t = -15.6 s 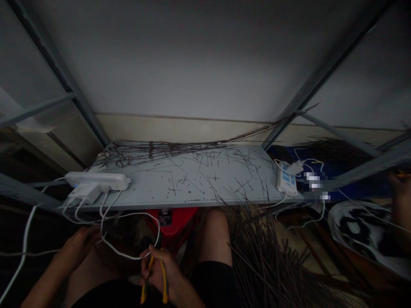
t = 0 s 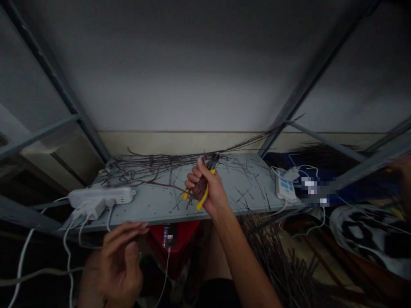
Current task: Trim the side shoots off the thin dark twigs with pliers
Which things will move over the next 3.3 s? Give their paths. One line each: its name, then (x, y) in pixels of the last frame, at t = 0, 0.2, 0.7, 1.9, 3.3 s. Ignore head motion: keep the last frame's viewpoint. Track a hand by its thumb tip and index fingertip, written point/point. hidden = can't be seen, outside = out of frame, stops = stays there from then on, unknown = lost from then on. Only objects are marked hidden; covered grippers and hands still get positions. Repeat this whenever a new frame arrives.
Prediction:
yellow-handled pliers: (205, 180) (200, 143) (194, 143) (198, 147) (184, 173)
bunch of curly dark twigs: (189, 187) (196, 154) (176, 157) (178, 160) (173, 195)
left hand: (137, 242)/(140, 228) (160, 247)/(166, 237) (158, 251)/(168, 236) (158, 249)/(165, 236) (157, 188)/(155, 175)
right hand: (196, 160)/(200, 170) (176, 144)/(194, 150) (178, 147)/(192, 152) (179, 155)/(197, 160) (173, 193)/(184, 184)

